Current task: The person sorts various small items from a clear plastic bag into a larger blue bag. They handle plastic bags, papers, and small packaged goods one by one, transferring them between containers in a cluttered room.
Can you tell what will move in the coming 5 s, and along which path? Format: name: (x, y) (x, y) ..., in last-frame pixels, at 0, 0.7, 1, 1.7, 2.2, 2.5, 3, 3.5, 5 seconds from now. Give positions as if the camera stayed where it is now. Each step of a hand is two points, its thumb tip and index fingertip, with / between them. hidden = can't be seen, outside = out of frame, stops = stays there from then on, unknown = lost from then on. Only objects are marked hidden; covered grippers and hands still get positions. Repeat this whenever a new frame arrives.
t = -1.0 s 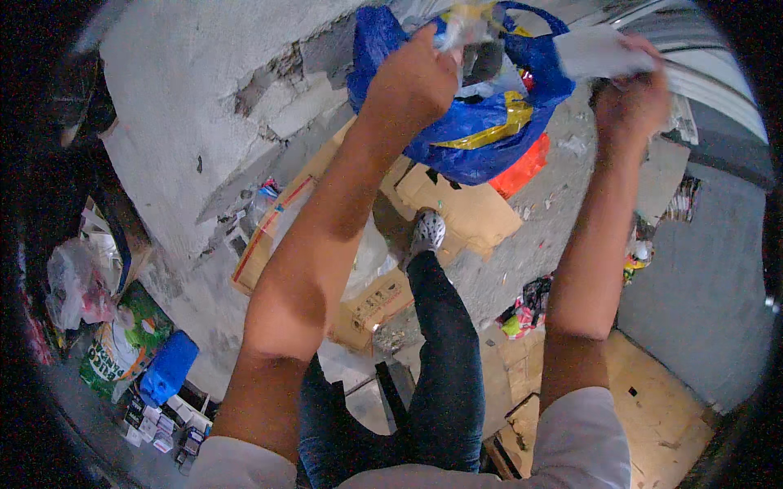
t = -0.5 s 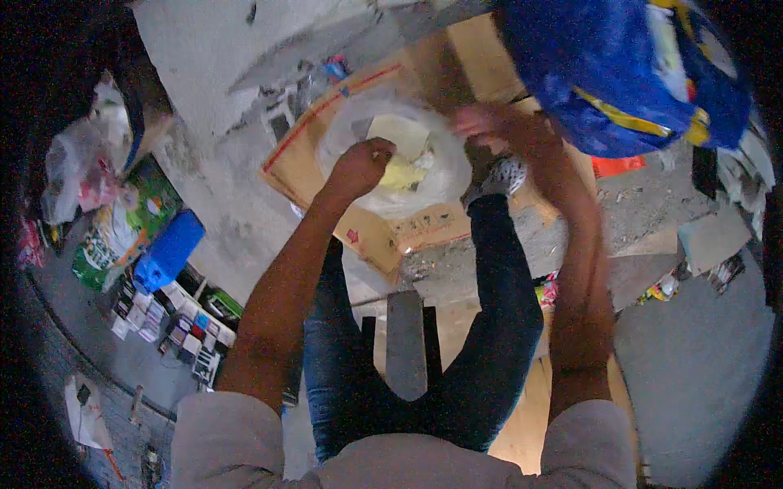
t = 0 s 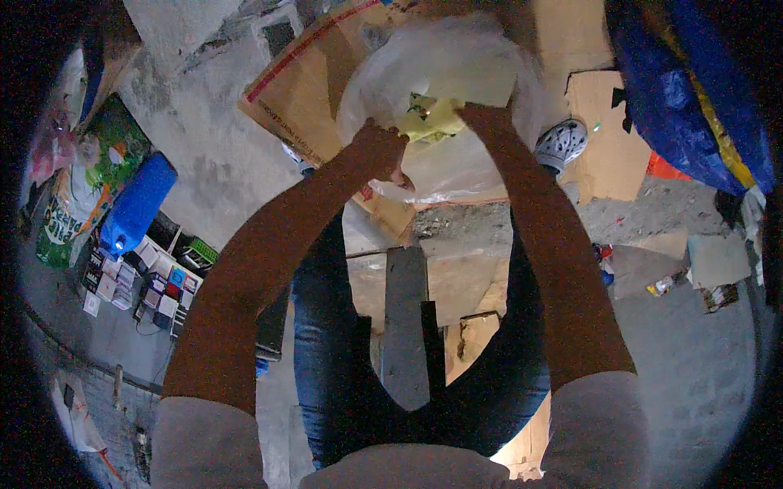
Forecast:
large clear plastic bag: (438, 112) (455, 118) (459, 121) (467, 118) (487, 110) (528, 134) stops
stack of clear phone case packets: hidden hidden hidden hidden (499, 115) (480, 125) (412, 133) (393, 128) (427, 122)
small pink packet: hidden hidden hidden hidden hidden hidden (442, 165) (492, 167) (496, 185)
frosted plastic sleeve: hidden hidden hidden hidden hidden hidden (419, 144) (399, 140) (471, 139)
pale yellow paper: (471, 86) (458, 115) (458, 115) (483, 90) (499, 102) (522, 121) stops
left hand: (409, 184)/(395, 146) (422, 110)/(416, 94) (459, 136)/(455, 124) (466, 93)/(471, 79) (438, 102)/(432, 80) (486, 173)/(448, 108) (385, 134)/(434, 139) (342, 106)/(427, 111) (445, 164)/(430, 133)
right hand: (455, 101)/(465, 69) (469, 186)/(476, 178) (469, 131)/(494, 111) (461, 150)/(462, 140) (501, 137)/(501, 130) (478, 168)/(483, 139) (463, 187)/(449, 168) (513, 182)/(496, 152) (481, 163)/(496, 121)

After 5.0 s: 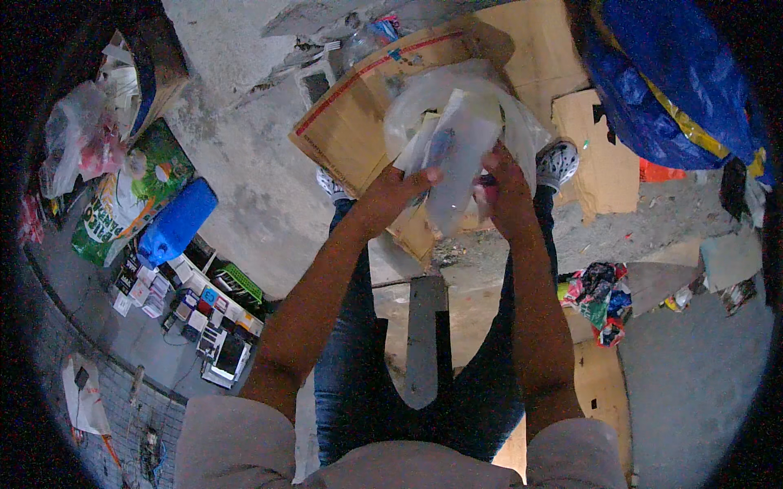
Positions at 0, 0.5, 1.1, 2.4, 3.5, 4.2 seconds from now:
large clear plastic bag: (462, 116) (462, 116) (462, 116) (462, 116) (462, 142) (459, 142)
stack of clear phone case packets: (428, 149) (409, 155) (420, 139) (486, 132) hidden hidden
small pink packet: (486, 193) (504, 198) (526, 205) hidden hidden hidden
frosted plastic sleeve: (462, 159) (500, 178) (498, 157) (488, 177) hidden hidden
pale yellow paper: (479, 134) (479, 134) (479, 134) (479, 134) (479, 134) (461, 127)
left hand: (441, 177)/(433, 159) (413, 162)/(429, 161) (419, 164)/(418, 160) (477, 152)/(461, 148) (428, 117)/(428, 112) (438, 104)/(443, 93)
right hand: (471, 176)/(481, 144) (510, 173)/(509, 172) (508, 174)/(508, 160) (507, 182)/(514, 163) (611, 137)/(583, 117) (460, 157)/(482, 137)

